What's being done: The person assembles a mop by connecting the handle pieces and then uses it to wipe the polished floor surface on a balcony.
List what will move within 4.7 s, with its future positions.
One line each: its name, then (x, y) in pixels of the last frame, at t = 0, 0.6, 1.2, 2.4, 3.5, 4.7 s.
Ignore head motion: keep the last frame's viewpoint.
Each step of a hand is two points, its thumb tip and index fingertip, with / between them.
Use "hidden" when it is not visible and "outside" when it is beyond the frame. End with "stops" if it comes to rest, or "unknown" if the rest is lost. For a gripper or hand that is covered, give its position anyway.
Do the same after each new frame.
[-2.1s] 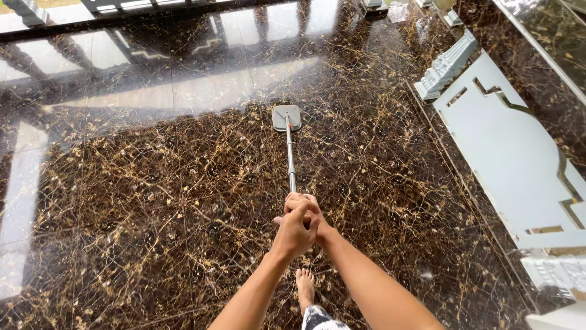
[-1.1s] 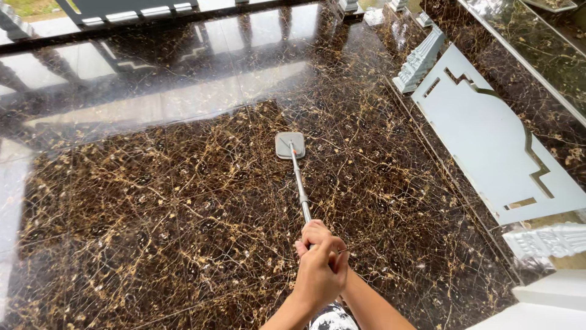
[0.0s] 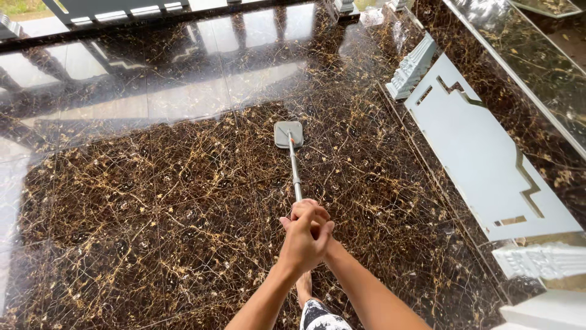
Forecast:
gray flat mop with metal handle: (291, 144) (283, 206) (308, 109) (346, 196) (339, 91) (396, 168)
left hand: (330, 225)/(326, 219) (333, 293)/(329, 283) (366, 180)/(363, 175) (407, 303)/(410, 302) (389, 165)/(389, 161) (482, 270)/(482, 268)
right hand: (279, 221)/(294, 222) (278, 275)/(294, 281) (326, 187)/(333, 187) (338, 268)/(359, 274) (346, 173)/(358, 166) (409, 246)/(423, 254)

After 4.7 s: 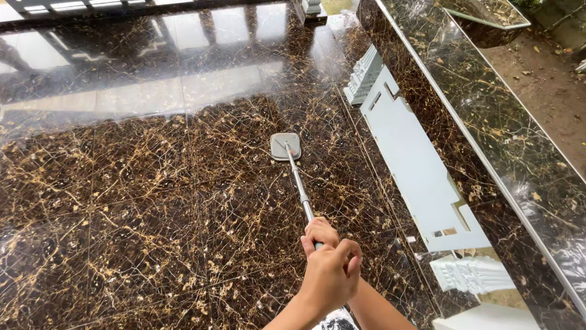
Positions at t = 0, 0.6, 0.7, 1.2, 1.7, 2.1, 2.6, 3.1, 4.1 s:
gray flat mop with metal handle: (290, 156) (302, 89) (303, 88) (306, 113) (310, 159) (322, 120) (335, 84) (348, 81) (340, 128)
left hand: (356, 259)/(356, 256) (342, 168)/(343, 162) (343, 167)/(341, 160) (351, 193)/(346, 186) (372, 235)/(364, 223) (373, 213)/(370, 207) (371, 159)/(369, 153) (394, 148)/(390, 141) (370, 207)/(369, 202)
right hand: (300, 234)/(312, 242) (305, 172)/(315, 164) (304, 174)/(315, 166) (300, 188)/(311, 185) (308, 215)/(318, 225) (320, 198)/(331, 204) (327, 165)/(339, 159) (340, 149)/(352, 152) (317, 200)/(334, 199)

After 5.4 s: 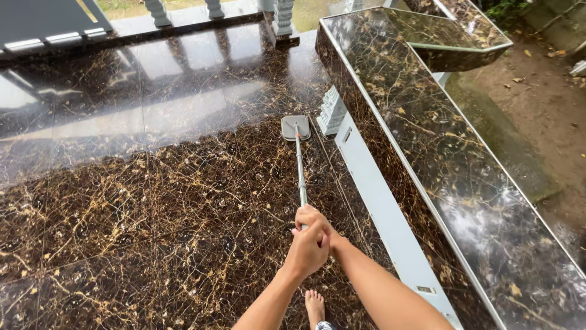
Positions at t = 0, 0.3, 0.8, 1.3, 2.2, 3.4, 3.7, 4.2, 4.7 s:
gray flat mop with metal handle: (298, 138) (297, 138) (306, 190) (311, 229) (302, 217) (233, 269) (263, 220) (247, 249) (168, 322)
left hand: (326, 237)/(327, 233) (329, 232)/(328, 228) (334, 297)/(335, 293) outside outside/(319, 327) outside outside outside outside
right hand: (291, 224)/(302, 225) (296, 227)/(307, 224) (293, 276)/(306, 280) (298, 304)/(309, 315) (283, 274)/(302, 277) (206, 310)/(214, 326) (236, 273)/(242, 284) (221, 282)/(225, 298) (163, 327)/outside

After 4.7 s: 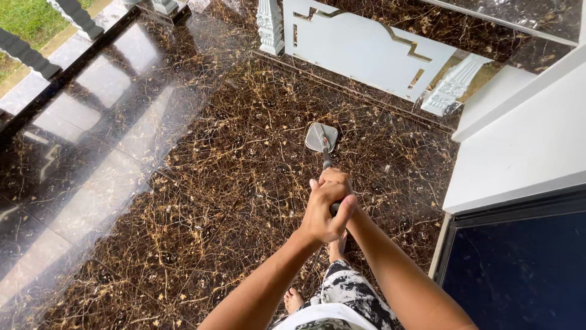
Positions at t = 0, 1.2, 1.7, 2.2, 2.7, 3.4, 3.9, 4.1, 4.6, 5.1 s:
gray flat mop with metal handle: (324, 144) (347, 85) (346, 157) (354, 133) (358, 112) (357, 187) (363, 150) (371, 122) (376, 136) (372, 221)
left hand: (354, 199)/(343, 209) (369, 161)/(358, 165) (381, 212)/(364, 220) (372, 200)/(362, 204) (375, 188)/(368, 193) (368, 252)/(363, 263) (371, 244)/(362, 249) (376, 211)/(369, 216) (396, 220)/(394, 224) (426, 311)/(417, 313)
right hand: (312, 179)/(325, 189) (336, 149)/(346, 153) (336, 186)/(344, 193) (337, 178)/(345, 182) (344, 173)/(352, 172) (337, 226)/(348, 238) (340, 217)/(351, 226) (349, 191)/(359, 197) (360, 203)/(372, 203) (357, 265)/(376, 279)

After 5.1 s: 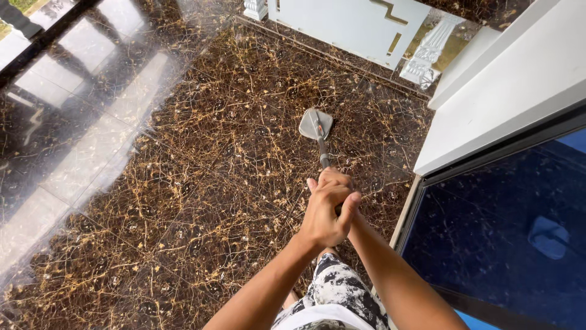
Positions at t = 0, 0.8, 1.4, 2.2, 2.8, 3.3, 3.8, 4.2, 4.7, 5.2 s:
gray flat mop with metal handle: (320, 132) (322, 65) (307, 112) (282, 82) (278, 76) (263, 159) (255, 145) (249, 85) (243, 102) (240, 188)
left hand: (355, 198)/(351, 206) (337, 163)/(335, 166) (345, 194)/(346, 199) (324, 174)/(322, 178) (314, 160)/(313, 163) (309, 231)/(314, 227) (329, 226)/(327, 221) (311, 170)/(311, 168) (300, 190)/(302, 184) (316, 260)/(316, 249)
right hand: (309, 180)/(324, 192) (314, 151)/(320, 153) (299, 181)/(320, 184) (293, 156)/(304, 159) (282, 161)/(292, 152) (269, 214)/(285, 211) (275, 211)/(292, 213) (271, 180)/(282, 169) (261, 204)/(274, 186) (257, 255)/(276, 250)

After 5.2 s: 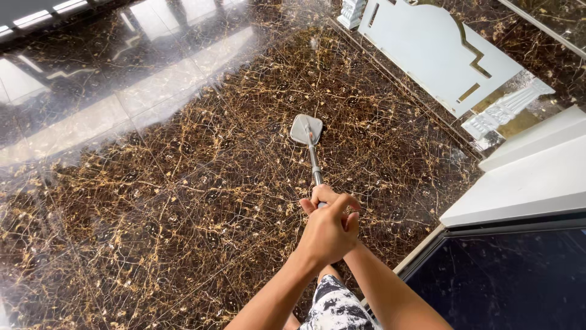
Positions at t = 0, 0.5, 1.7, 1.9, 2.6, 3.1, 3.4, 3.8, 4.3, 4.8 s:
gray flat mop with metal handle: (310, 138) (311, 124) (297, 147) (297, 149) (305, 98) (306, 93) (298, 130) (286, 197) (293, 154) (290, 171)
left hand: (350, 216)/(353, 208) (346, 210)/(349, 207) (331, 215)/(335, 207) (330, 220)/(333, 214) (330, 168)/(334, 164) (332, 161)/(335, 156) (341, 199)/(335, 192) (358, 282)/(349, 264) (341, 242)/(346, 242) (354, 256)/(354, 251)
right hand: (298, 200)/(313, 206) (302, 192)/(315, 197) (282, 206)/(294, 191) (284, 209)/(294, 182) (297, 173)/(309, 138) (292, 169)/(304, 161) (287, 197)/(305, 196) (288, 253)/(304, 263) (298, 232)/(307, 230) (297, 251)/(311, 246)

